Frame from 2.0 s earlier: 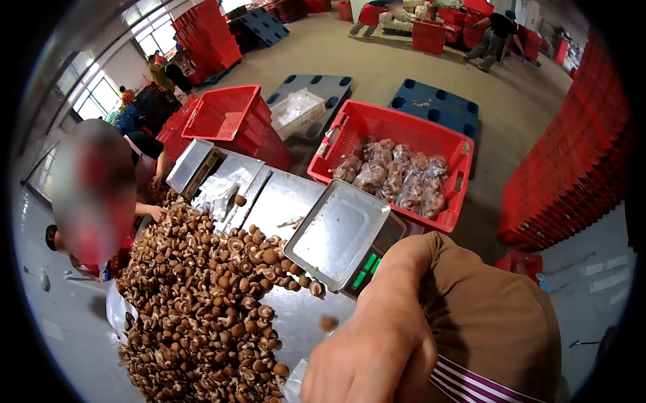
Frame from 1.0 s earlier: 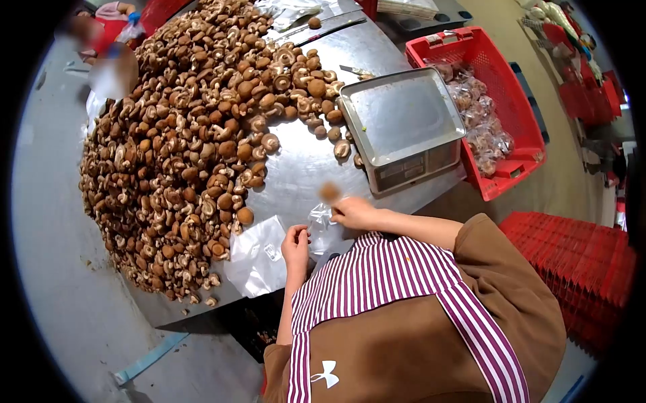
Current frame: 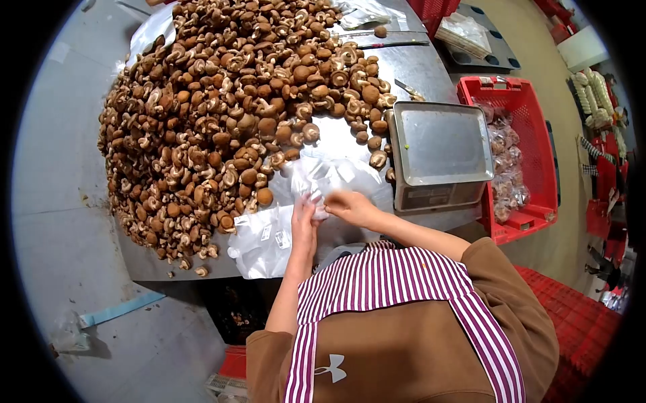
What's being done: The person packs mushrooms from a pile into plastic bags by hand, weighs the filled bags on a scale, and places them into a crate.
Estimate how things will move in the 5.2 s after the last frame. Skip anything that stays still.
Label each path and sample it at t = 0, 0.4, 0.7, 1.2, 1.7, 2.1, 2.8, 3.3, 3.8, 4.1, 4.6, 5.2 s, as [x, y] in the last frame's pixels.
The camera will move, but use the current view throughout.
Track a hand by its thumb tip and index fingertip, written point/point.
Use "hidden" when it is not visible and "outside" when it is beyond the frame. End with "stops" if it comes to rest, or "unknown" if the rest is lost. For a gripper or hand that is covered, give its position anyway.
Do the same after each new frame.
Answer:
clear plastic bag: [335, 183] [338, 176] [346, 176] [340, 179] [335, 179] [337, 179] [330, 181] [331, 185] [328, 176] [328, 186] [348, 208] [345, 205]
left hand: [311, 203]/[310, 195] [321, 202]/[323, 196] [339, 208]/[338, 201] [335, 205]/[332, 199] [338, 205]/[333, 195] [334, 205]/[334, 204] [340, 205]/[336, 201] [316, 204]/[318, 206] [331, 203]/[311, 176] [304, 205]/[307, 198] [323, 234]/[328, 228] [277, 174]/[272, 169]
right hand: [328, 206]/[328, 200] [328, 179]/[329, 191] [338, 189]/[339, 191] [333, 195]/[341, 202] [338, 192]/[340, 195] [341, 191]/[346, 195] [338, 196]/[345, 199] [349, 173]/[354, 178] [337, 173]/[345, 177] [344, 191]/[344, 177] [268, 131]/[254, 122] [305, 133]/[300, 129]

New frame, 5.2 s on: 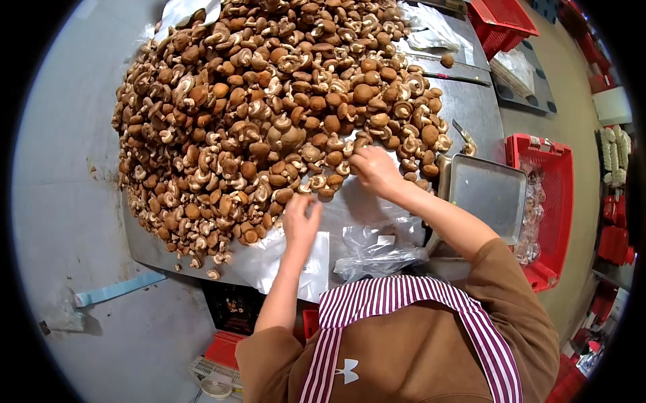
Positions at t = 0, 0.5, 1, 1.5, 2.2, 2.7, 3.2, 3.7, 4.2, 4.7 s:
left hand: [320, 206]/[315, 199] [320, 189]/[318, 174] [324, 210]/[316, 193] [336, 203]/[322, 183] [278, 136]/[256, 125] [332, 200]/[329, 184] [260, 139]/[238, 131] [274, 142]/[250, 132] [350, 197]/[335, 159] [261, 146]/[249, 141]
right hand: [359, 169]/[354, 163] [336, 173]/[328, 163] [401, 180]/[394, 164] [400, 191]/[397, 194] [327, 109]/[320, 78] [362, 181]/[339, 163] [338, 95]/[329, 76] [334, 106]/[320, 92] [363, 169]/[345, 151] [343, 96]/[334, 77]

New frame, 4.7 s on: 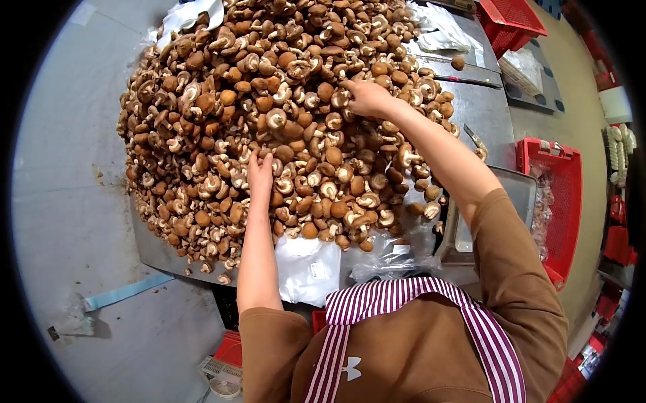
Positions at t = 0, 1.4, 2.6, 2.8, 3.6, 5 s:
handful of brown mushrooms: hidden [414, 208] [408, 232] [398, 227] [414, 219] [371, 269]
left hand: [271, 154]/[259, 148] [286, 171]/[276, 161] [334, 148]/[340, 130] [352, 187]/[366, 170] [402, 126]/[385, 108] [350, 260]/[385, 247]
right hand: [354, 102]/[345, 82] [414, 213]/[410, 201] [404, 218]/[392, 211] [396, 209]/[379, 194] [415, 225]/[410, 203] [378, 289]/[372, 262]

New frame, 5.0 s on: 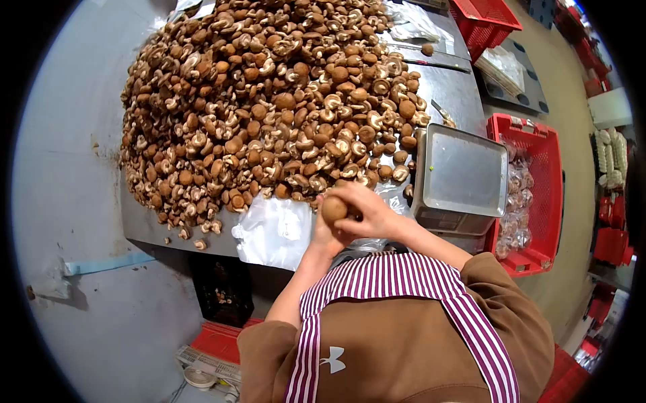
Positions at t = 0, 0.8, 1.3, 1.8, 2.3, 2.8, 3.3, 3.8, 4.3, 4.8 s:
clear plastic bag: [384, 210] [384, 210] [384, 210] [341, 238] [365, 227] [359, 236] [360, 239] [335, 177] [335, 173] [342, 186]
handful of brown mushrooms: [335, 209] [270, 286] [310, 343] hidden hidden hidden hidden hidden hidden hidden
left hand: [314, 195]/[350, 191] [250, 291]/[263, 277] [294, 349]/[305, 346] [276, 263]/[274, 259] [347, 231]/[349, 217] [310, 235]/[312, 232] [312, 243]/[325, 239] [281, 164]/[296, 162] [289, 155]/[299, 158] [321, 182]/[324, 178]
right hand: [340, 223]/[332, 191] [315, 248]/[298, 224] [312, 246]/[298, 233] [366, 235]/[355, 207] [385, 226]/[381, 219] [401, 223]/[397, 229] [403, 219]/[393, 218] [371, 132]/[363, 141] [353, 128]/[352, 131] [353, 163]/[348, 160]

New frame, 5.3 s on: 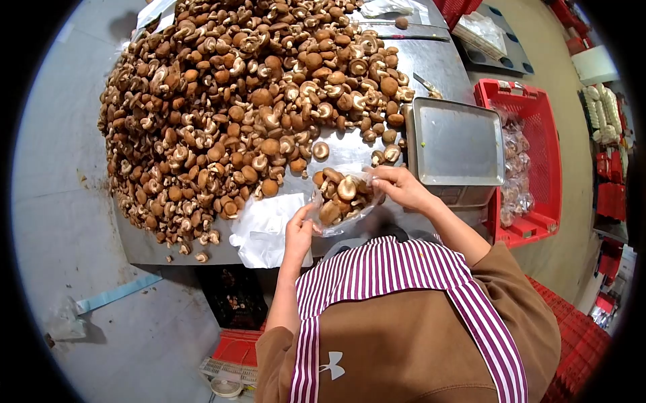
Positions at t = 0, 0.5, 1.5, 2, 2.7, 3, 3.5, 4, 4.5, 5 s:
clear plastic bag: [343, 201] [358, 210] [353, 205] stops
left hand: [312, 223]/[315, 205] [321, 247]/[328, 243] [291, 145]/[293, 140] [274, 181]/[277, 172] [307, 196]/[309, 166] [325, 199]/[332, 182] [268, 158]/[265, 146] [275, 163]/[278, 159] [280, 172]/[277, 164] [287, 173]/[279, 160]
right hand: [376, 182]/[373, 182] [400, 199]/[397, 209] [323, 107]/[312, 85] [359, 159]/[342, 146] [328, 165]/[315, 155] [338, 150]/[341, 148] [292, 108]/[278, 94] [324, 141]/[319, 136] [313, 149]/[310, 146] [261, 126]/[256, 113]

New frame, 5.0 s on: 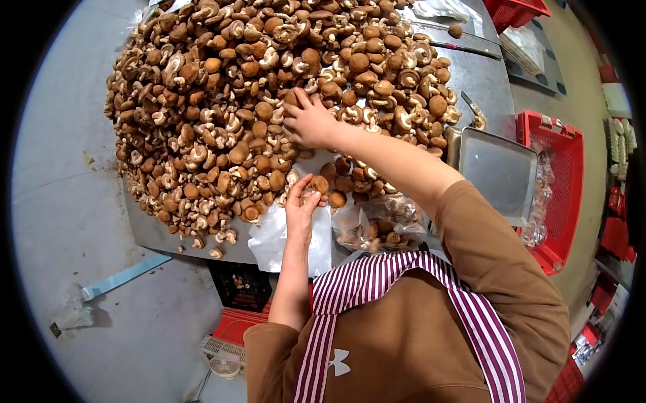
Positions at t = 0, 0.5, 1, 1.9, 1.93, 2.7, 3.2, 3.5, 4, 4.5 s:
handful of brown mushrooms: [317, 187] [321, 199] [308, 201] [272, 137] [273, 135] [344, 188] [323, 177] [326, 168] [328, 171] [329, 187]
left hand: [319, 194]/[311, 175] [316, 204]/[316, 184] [300, 194]/[300, 184] [285, 149]/[268, 125] [290, 152]/[272, 127] [348, 199]/[349, 170] [323, 164]/[327, 164] [312, 153]/[327, 148] [324, 161]/[328, 151] [321, 177]/[331, 165]
right hand: [292, 133]/[288, 116] [376, 186]/[366, 177] [331, 105]/[327, 94] [378, 131]/[375, 123] [380, 116]/[377, 108] [374, 116]/[369, 101] [323, 104]/[318, 100] [336, 139]/[328, 125] [376, 98]/[376, 84] [370, 140]/[367, 128]

